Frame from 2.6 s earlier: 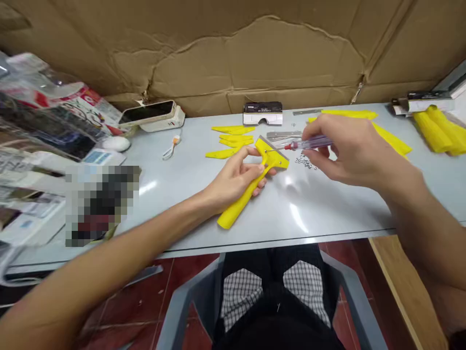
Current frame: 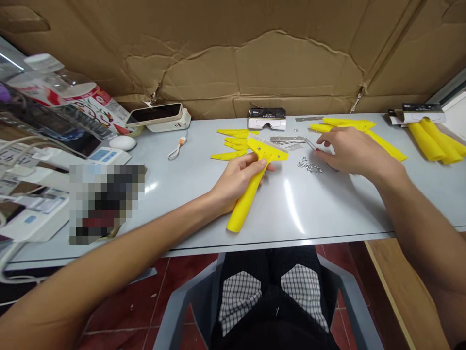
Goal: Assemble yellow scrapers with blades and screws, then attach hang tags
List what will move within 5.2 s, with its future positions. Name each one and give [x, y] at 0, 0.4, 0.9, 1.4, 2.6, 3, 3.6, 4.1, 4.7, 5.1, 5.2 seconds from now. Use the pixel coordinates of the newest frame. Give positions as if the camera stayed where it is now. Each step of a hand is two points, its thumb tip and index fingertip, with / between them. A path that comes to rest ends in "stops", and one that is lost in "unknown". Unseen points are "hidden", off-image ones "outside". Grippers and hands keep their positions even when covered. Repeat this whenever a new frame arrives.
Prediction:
yellow scraper with blade: [253, 184] [261, 181] [269, 182] [273, 187] [282, 177] [282, 177] [283, 178] [285, 175] [294, 157] [299, 146] [300, 145]
small screwdriver with clear and red handle: [314, 147] [313, 159] [313, 159] [313, 159] hidden hidden hidden hidden hidden hidden hidden
black and white cardboard hang tag: [267, 119] [267, 119] [267, 119] [267, 119] [267, 119] [271, 119] [267, 117] [267, 63] [269, 103] [272, 113] [276, 116]
left hand: [270, 160]/[267, 166] [268, 152]/[264, 157] [277, 158]/[269, 158] [279, 166]/[274, 167] [257, 132]/[256, 119] [255, 125]/[261, 127] [251, 112]/[256, 115] [256, 91]/[246, 95] [254, 126]/[249, 136] [252, 129]/[243, 132] [255, 131]/[245, 134]
right hand: [316, 152]/[316, 148] [276, 184]/[280, 189] [266, 202]/[261, 193] [263, 194]/[273, 189] [275, 178]/[281, 173] [274, 176]/[282, 173] [274, 177]/[283, 174] [276, 171]/[285, 170] [286, 151]/[297, 152] [298, 139]/[302, 143] [298, 137]/[303, 141]

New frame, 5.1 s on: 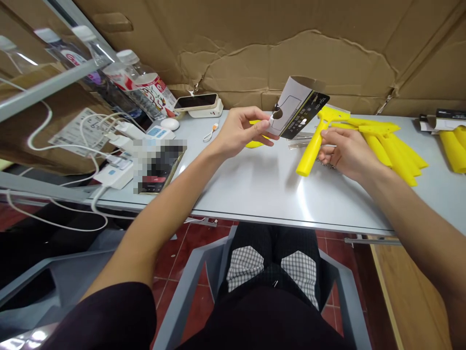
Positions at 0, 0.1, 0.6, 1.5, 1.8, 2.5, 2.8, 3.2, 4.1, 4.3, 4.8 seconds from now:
yellow scraper with blade: [317, 141] [318, 140] [316, 143] [323, 128] [326, 128] [334, 123] [341, 118] [343, 117] [297, 157] [295, 160] [289, 169]
black and white cardboard hang tag: [297, 109] [300, 112] [300, 121] [304, 147] [302, 159] [299, 155] [298, 159] [302, 144] [301, 140] [305, 149] [302, 156]
left hand: [278, 121]/[268, 124] [279, 123]/[270, 126] [274, 126]/[277, 128] [279, 152]/[287, 118] [280, 158]/[290, 127] [278, 167]/[294, 136] [281, 171]/[290, 155] [286, 157]/[285, 142] [295, 148]/[294, 135] [295, 153]/[290, 143] [290, 155]/[283, 131]
right hand: [316, 134]/[320, 138] [317, 133]/[321, 137] [315, 132]/[321, 137] [317, 132]/[325, 133] [319, 129]/[329, 133] [327, 123]/[338, 126] [339, 114]/[349, 120] [331, 118]/[348, 125] [303, 147]/[316, 144] unknown

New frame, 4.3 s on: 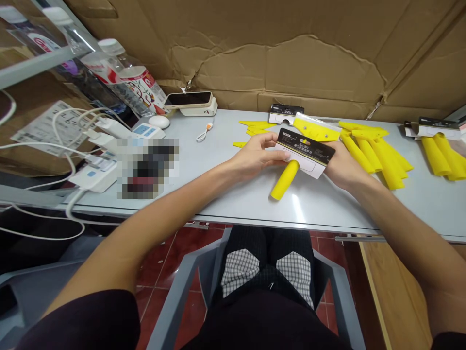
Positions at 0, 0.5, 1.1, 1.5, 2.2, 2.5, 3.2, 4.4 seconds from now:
yellow scraper with blade: [293, 163] [288, 171] [288, 165] [291, 157] [291, 157] [288, 162] [300, 180] [288, 189]
black and white cardboard hang tag: [304, 152] [301, 159] [296, 147] [291, 132] [288, 130] [283, 126] [293, 148] [289, 160]
left hand: [294, 156]/[288, 146] [289, 157]/[281, 133] [287, 144]/[285, 136] [282, 135]/[277, 125] [278, 131]/[272, 119] [275, 130]/[267, 115] [291, 155]/[284, 142] [277, 170]/[287, 166]

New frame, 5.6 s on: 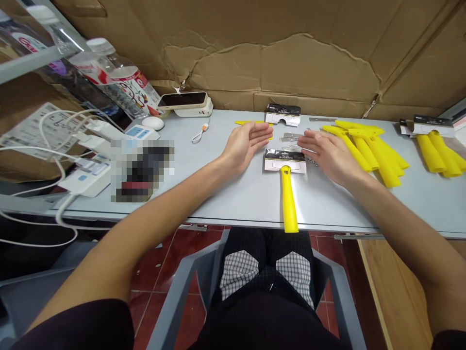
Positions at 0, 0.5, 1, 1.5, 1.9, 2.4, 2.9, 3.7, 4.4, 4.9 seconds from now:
yellow scraper with blade: [287, 190] [287, 190] [288, 189] [288, 190] [289, 190] [290, 190] [298, 192] [317, 201] [442, 240] outside
black and white cardboard hang tag: [285, 161] [285, 161] [284, 160] [281, 161] [281, 162] [281, 161] [281, 164] [298, 190] [413, 222] [447, 116]
left hand: [257, 120]/[270, 126] [259, 120]/[273, 129] [282, 167]/[283, 156] [280, 167]/[280, 159] [281, 167]/[280, 161] [281, 168]/[280, 162] [282, 171]/[280, 162] [279, 176]/[280, 170] [279, 173]/[275, 169] [279, 172]/[274, 168]
right hand: [311, 132]/[304, 134] [310, 132]/[302, 136] [296, 159]/[299, 166] [290, 168]/[292, 170] [288, 171]/[291, 171] [288, 171]/[291, 171] [285, 174]/[289, 171] [315, 202]/[302, 190] [431, 239]/[411, 227] [454, 128]/[460, 120]

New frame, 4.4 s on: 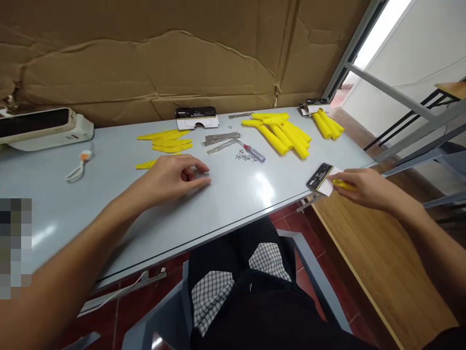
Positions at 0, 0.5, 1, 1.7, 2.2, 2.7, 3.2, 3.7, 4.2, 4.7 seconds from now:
yellow scraper with blade: [341, 184] [334, 104] [310, 113] [309, 114] [307, 120] stops
black and white cardboard hang tag: [323, 179] [322, 96] [300, 107] stops
yellow scraper body without blade: [289, 133] [289, 133] [289, 133] [289, 133] [289, 133] [289, 133] [289, 134] [277, 126] [204, 158] [212, 167]
left hand: [211, 179]/[207, 176] [210, 178]/[206, 176] [211, 179]/[209, 177] [210, 177]/[209, 176] [210, 179]/[211, 178] [210, 180]/[211, 177] [210, 180]/[211, 177] [208, 167]/[212, 165] [186, 140]/[189, 135] [195, 148]/[196, 145]
right hand: [336, 186]/[326, 182] [328, 104]/[330, 98] [305, 113]/[310, 106] [305, 116]/[306, 108] [315, 148]/[315, 153] [302, 154]/[306, 147] [298, 153]/[304, 145] [289, 153]/[292, 136] [223, 183]/[225, 167] [206, 143]/[216, 144]

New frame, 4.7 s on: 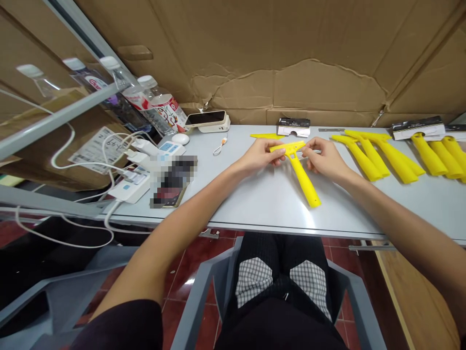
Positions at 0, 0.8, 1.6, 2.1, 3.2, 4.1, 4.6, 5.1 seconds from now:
yellow scraper body without blade: [299, 171] [302, 184] [304, 188] [302, 187] [302, 187] [302, 186] [306, 189] [302, 189]
left hand: [290, 151]/[289, 150] [291, 160]/[292, 157] [294, 166]/[292, 163] [282, 133]/[290, 145] [269, 122]/[284, 138] [285, 167]/[285, 162] stops
right hand: [298, 150]/[305, 152] [307, 161]/[306, 163] [314, 157]/[314, 160] [324, 138]/[320, 145] [329, 127]/[321, 138] [326, 149]/[319, 147] [314, 148]/[310, 150] [318, 146]/[314, 150]

